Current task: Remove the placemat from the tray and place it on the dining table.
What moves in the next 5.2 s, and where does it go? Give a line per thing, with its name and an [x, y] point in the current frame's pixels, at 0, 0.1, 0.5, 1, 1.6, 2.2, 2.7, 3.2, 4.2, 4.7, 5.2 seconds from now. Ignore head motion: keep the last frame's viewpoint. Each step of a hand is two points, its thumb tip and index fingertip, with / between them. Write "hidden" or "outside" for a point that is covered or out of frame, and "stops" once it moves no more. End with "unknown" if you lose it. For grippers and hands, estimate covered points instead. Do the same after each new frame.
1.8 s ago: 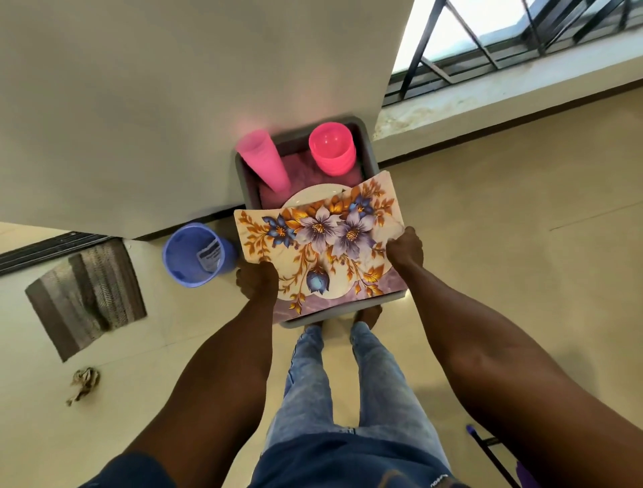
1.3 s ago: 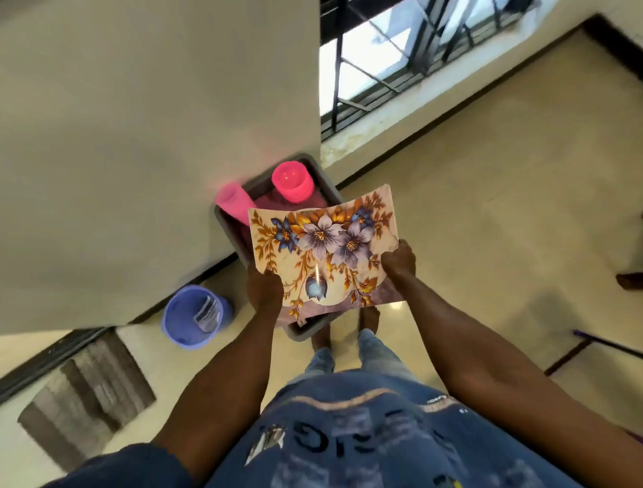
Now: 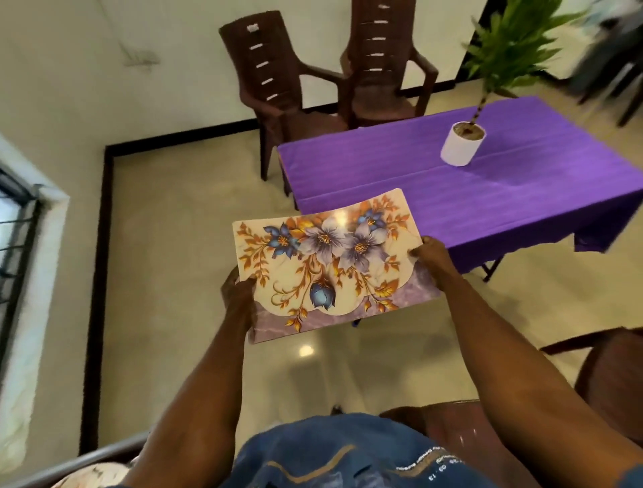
floral placemat: [334, 267] [354, 257] [395, 217] [410, 206] [425, 206] [424, 204] [424, 205] [423, 205] [415, 207] [404, 210] [405, 210]
left hand: [256, 277]/[251, 266] [279, 264]/[273, 254] [332, 215]/[329, 212] [352, 210]/[346, 209] [377, 222]/[360, 220] [376, 216]/[360, 217] [377, 220]/[362, 222] [378, 221]/[362, 222] [369, 224]/[352, 224] [360, 227]/[344, 228] [361, 229]/[342, 229]
right hand: [412, 254]/[409, 246] [431, 249]/[428, 242] [468, 210]/[464, 210] [475, 194]/[473, 193] [482, 197]/[484, 192] [482, 199]/[484, 193] [480, 200]/[485, 193] [480, 198]/[484, 191] [472, 200]/[475, 194] [463, 203]/[466, 196] [463, 203]/[466, 196]

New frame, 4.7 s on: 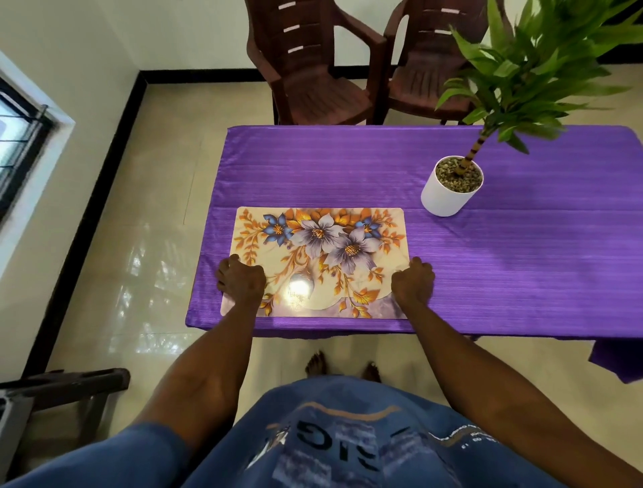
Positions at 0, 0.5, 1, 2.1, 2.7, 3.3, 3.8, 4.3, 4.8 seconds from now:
floral placemat: [318, 261] [318, 261] [318, 260] [317, 261] [316, 257] [374, 264] [517, 289] [567, 265] [587, 263]
left hand: [254, 266]/[236, 260] [254, 268]/[231, 262] [253, 265]/[232, 261] [252, 266]/[232, 262] [242, 241]/[241, 234] [296, 263]/[293, 248] [438, 271]/[433, 259] [495, 249]/[481, 242] [512, 254]/[493, 247]
right hand: [401, 275]/[413, 264] [400, 275]/[412, 265] [379, 273]/[392, 251] [349, 275]/[357, 256] [357, 263]/[377, 248] [475, 274]/[476, 269] [637, 327]/[640, 311] outside outside

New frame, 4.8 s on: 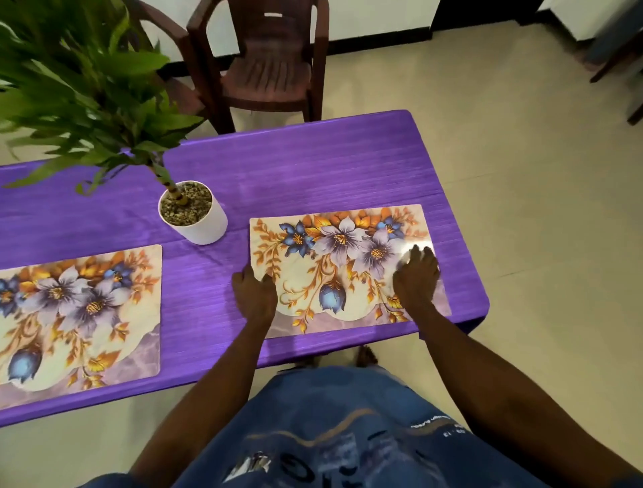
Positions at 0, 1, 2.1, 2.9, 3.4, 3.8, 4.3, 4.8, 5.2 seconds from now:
floral placemat: [345, 269] [344, 263] [348, 270] [347, 270] [342, 270] [327, 268] [327, 268] [337, 263] [337, 263]
left hand: [269, 275]/[255, 270] [314, 286]/[279, 276] [318, 298]/[281, 285] [318, 299]/[282, 286] [311, 299]/[276, 286] [293, 298]/[258, 286] [292, 296]/[256, 285] [263, 318]/[247, 313] [153, 374]/[146, 371]
right hand: [403, 269]/[419, 252] [406, 269]/[413, 250] [409, 276]/[416, 256] [410, 275]/[416, 255] [404, 275]/[409, 256] [388, 276]/[392, 256] [385, 275]/[391, 255] [338, 295]/[336, 277] [221, 330]/[220, 325]

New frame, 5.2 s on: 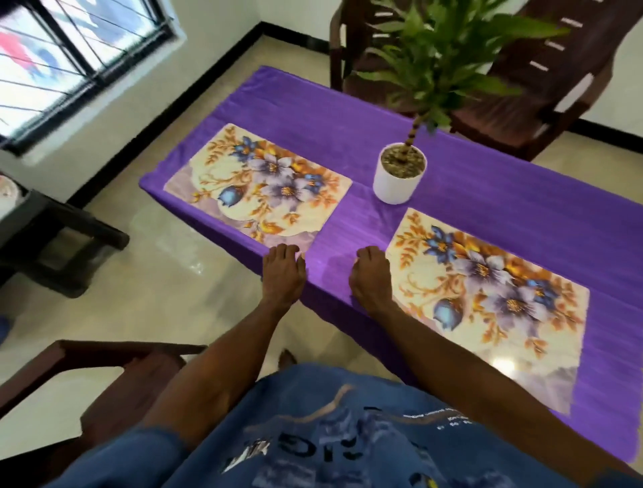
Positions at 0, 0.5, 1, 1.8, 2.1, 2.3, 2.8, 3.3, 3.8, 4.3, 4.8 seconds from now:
floral placemat: [259, 188] [259, 188] [259, 188] [262, 189] [260, 188] [259, 188] [261, 189] [252, 180] [212, 153] [133, 84] [110, 60]
left hand: [299, 257]/[294, 253] [207, 215]/[204, 211] [190, 165]/[186, 158] [193, 159]/[188, 156] [195, 156]/[188, 153] [193, 157]/[187, 150] [201, 143]/[196, 141] [184, 155]/[193, 150] [138, 152]/[144, 143] [74, 82]/[76, 80] [63, 56]/[63, 56]
right hand: [362, 266]/[360, 262] [265, 216]/[264, 211] [230, 177]/[239, 167] [221, 189]/[233, 171] [219, 191]/[233, 169] [219, 190]/[232, 169] [220, 189]/[232, 170] [225, 172]/[237, 175] [266, 151]/[289, 155] [169, 87]/[184, 84] [129, 64]/[138, 61]

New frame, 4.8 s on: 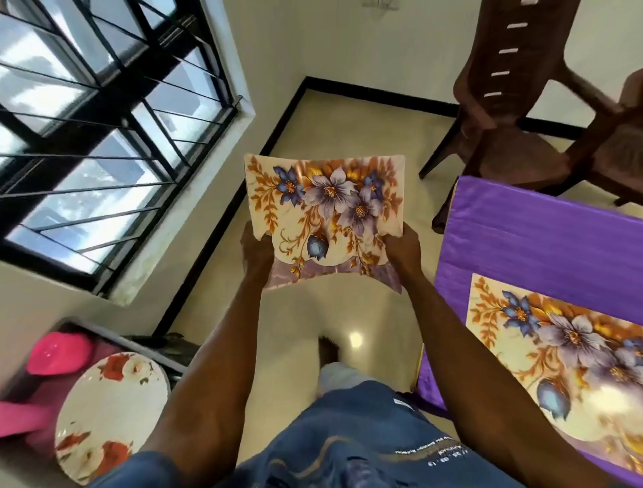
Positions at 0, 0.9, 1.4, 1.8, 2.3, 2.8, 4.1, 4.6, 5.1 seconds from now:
floral placemat: [328, 219] [411, 127] [483, 133] [527, 165] [560, 222] [563, 235] [600, 247] [599, 252] [602, 255]
left hand: [275, 228]/[267, 223] [367, 95]/[364, 100] [469, 63]/[467, 69] [551, 84]/[545, 93] outside outside outside outside outside
right hand: [385, 235]/[385, 224] [448, 140]/[457, 139] [501, 147]/[512, 160] [528, 185]/[532, 198] [516, 229]/[518, 235] [511, 221]/[500, 230] [538, 218]/[517, 223] [535, 220]/[510, 223] [538, 220]/[510, 227]

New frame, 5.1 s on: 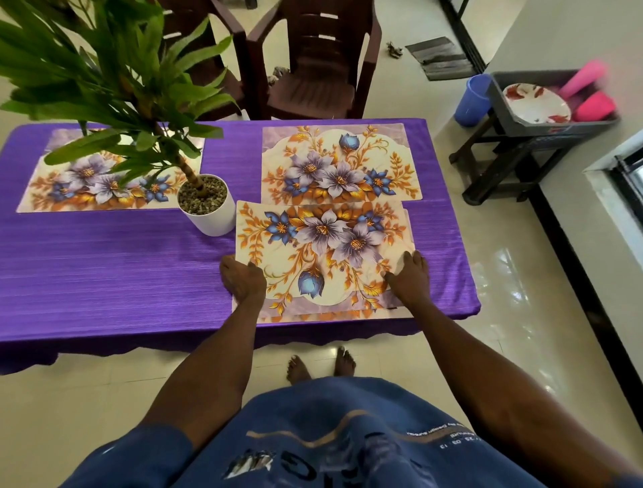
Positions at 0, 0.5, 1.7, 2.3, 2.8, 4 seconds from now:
floral placemat: [321, 258] [321, 258] [329, 262] [322, 272] [259, 293] [37, 278]
left hand: [250, 263]/[234, 260] [249, 264]/[233, 262] [250, 266]/[242, 255] [228, 280]/[230, 267] [154, 299]/[159, 294] outside
right hand: [385, 273]/[409, 253] [385, 272]/[406, 251] [386, 276]/[409, 260] [407, 244]/[419, 251] [348, 250]/[353, 252] [124, 246]/[140, 250]

